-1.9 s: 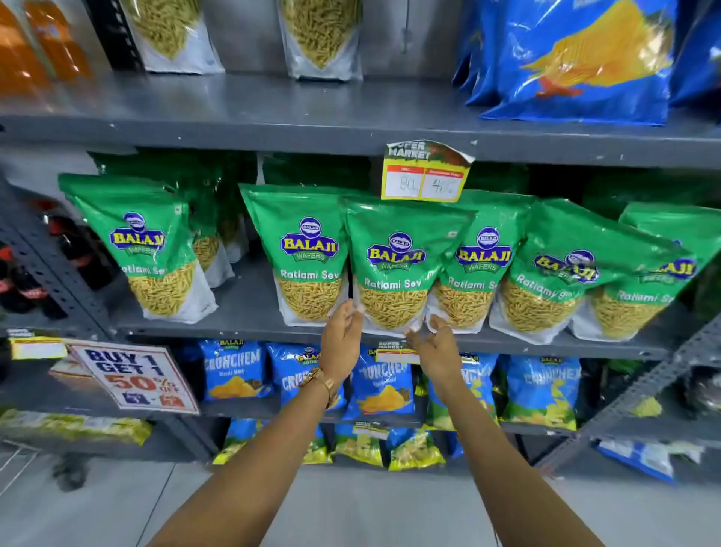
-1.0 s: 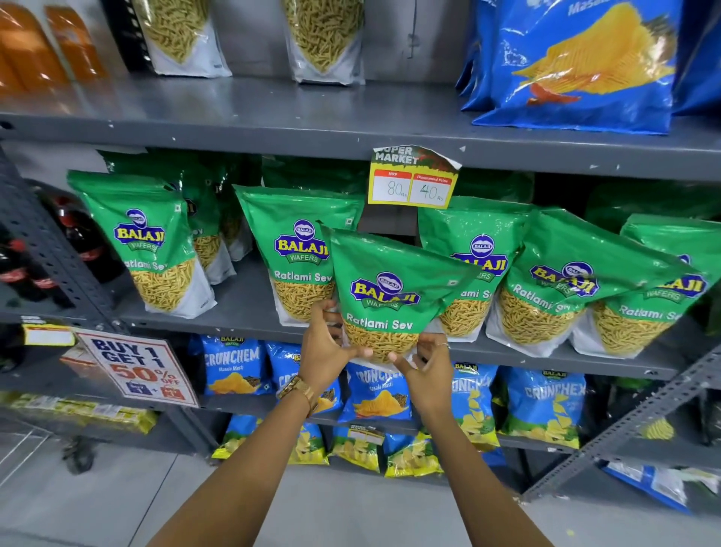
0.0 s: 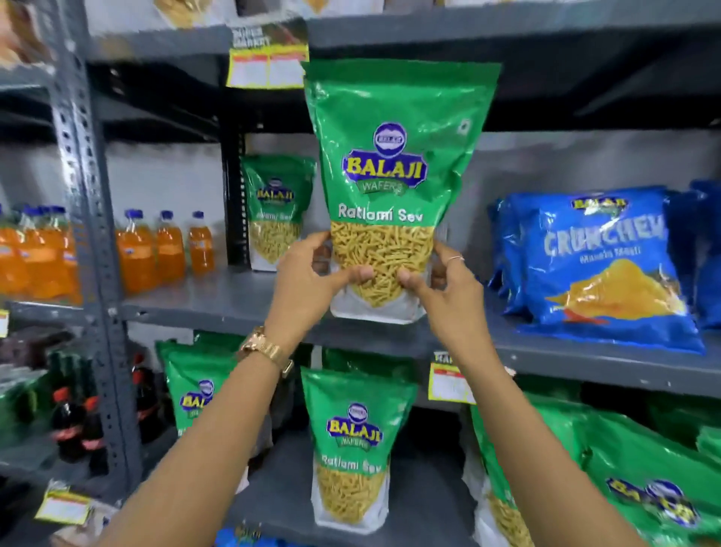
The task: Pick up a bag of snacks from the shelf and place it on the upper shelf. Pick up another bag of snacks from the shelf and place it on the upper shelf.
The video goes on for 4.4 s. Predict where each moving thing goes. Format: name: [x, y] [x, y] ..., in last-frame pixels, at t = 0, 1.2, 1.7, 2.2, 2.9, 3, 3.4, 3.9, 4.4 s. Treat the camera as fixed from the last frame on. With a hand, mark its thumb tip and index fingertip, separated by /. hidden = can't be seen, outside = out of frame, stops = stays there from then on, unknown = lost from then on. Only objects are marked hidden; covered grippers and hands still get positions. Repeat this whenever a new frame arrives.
green Balaji Ratlami Sev bag: [389, 189] [377, 215] stops
green Balaji Ratlami Sev bag: [642, 485] [642, 485] [642, 485] [645, 503] [677, 538] [686, 545] outside [535, 201] [272, 200]
left hand: [376, 269]/[357, 243] [380, 264]/[326, 224] [590, 495]/[596, 466] outside/[577, 507] outside/[614, 536] outside/[618, 546] outside/[670, 535] [534, 310]/[471, 297] [247, 252]/[223, 245]
right hand: [400, 273]/[414, 235] [401, 271]/[422, 252] [661, 467]/[651, 450] outside outside outside outside [569, 300]/[587, 271] [271, 249]/[296, 237]

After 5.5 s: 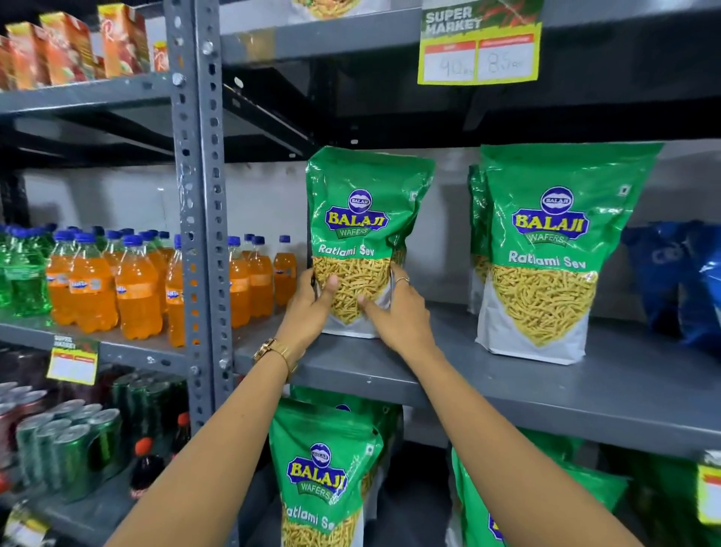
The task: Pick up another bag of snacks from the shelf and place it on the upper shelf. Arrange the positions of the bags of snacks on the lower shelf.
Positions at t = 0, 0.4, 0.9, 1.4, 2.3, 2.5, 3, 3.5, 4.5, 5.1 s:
green Balaji Ratlami Sev bag: [360, 240] [359, 242] [357, 242] [354, 294] stops
green Balaji Ratlami Sev bag: [321, 479] [321, 479] [321, 479] [321, 479] [319, 479] [319, 479] [304, 488] stops
green Balaji Ratlami Sev bag: [484, 508] [484, 508] [484, 508] [484, 508] [484, 508] [484, 508] [484, 508] [524, 540] [510, 541] [512, 541]
left hand: [341, 274]/[330, 266] [370, 324]/[322, 271] [364, 326]/[321, 273] [300, 356]/[285, 344] [279, 462]/[305, 459] [282, 462]/[309, 463] outside/[303, 509] [436, 504]/[427, 484] [449, 508]/[476, 515] [442, 498]/[467, 499]
right hand: [359, 293]/[386, 268] [402, 187]/[402, 208] [390, 178]/[404, 201] [386, 387]/[373, 389] [361, 473]/[358, 469] [361, 474]/[362, 467] outside [579, 544]/[549, 532] [551, 541]/[520, 536] [559, 532]/[525, 522]

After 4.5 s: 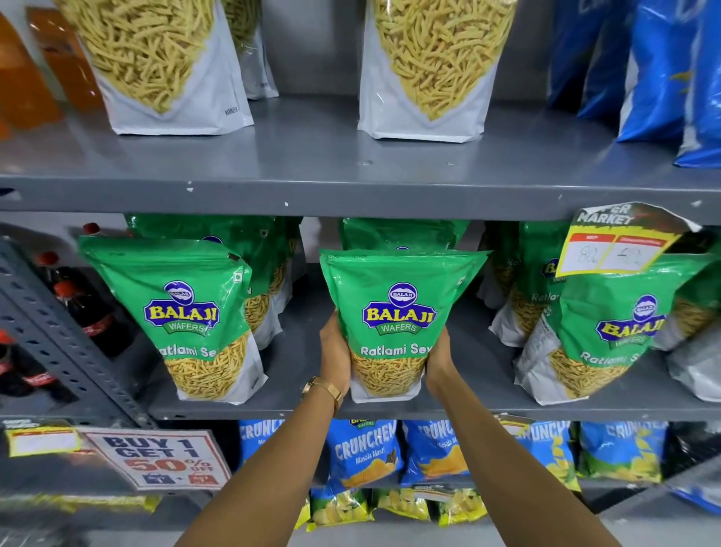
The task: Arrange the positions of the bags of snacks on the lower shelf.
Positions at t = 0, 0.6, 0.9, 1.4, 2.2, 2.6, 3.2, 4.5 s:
green Balaji Ratlami Sev bag: [397, 324] [398, 324] [397, 325] [402, 324] [374, 325] stops
green Balaji Ratlami Sev bag: [608, 333] [608, 333] [608, 333] [608, 333] [608, 333] [584, 326] [570, 329] [561, 326]
left hand: [343, 311]/[368, 311] [337, 304]/[361, 300] [336, 297]/[374, 301] [344, 300]/[375, 303] [523, 315]/[518, 304] [527, 311]/[550, 310] [514, 305]/[528, 305] [711, 318]/[691, 313]
right hand: [431, 316]/[406, 318] [438, 308]/[411, 307] [432, 297]/[408, 302] [433, 301]/[411, 304] [663, 310]/[641, 304] [602, 309]/[575, 305] [597, 320]/[565, 314] outside

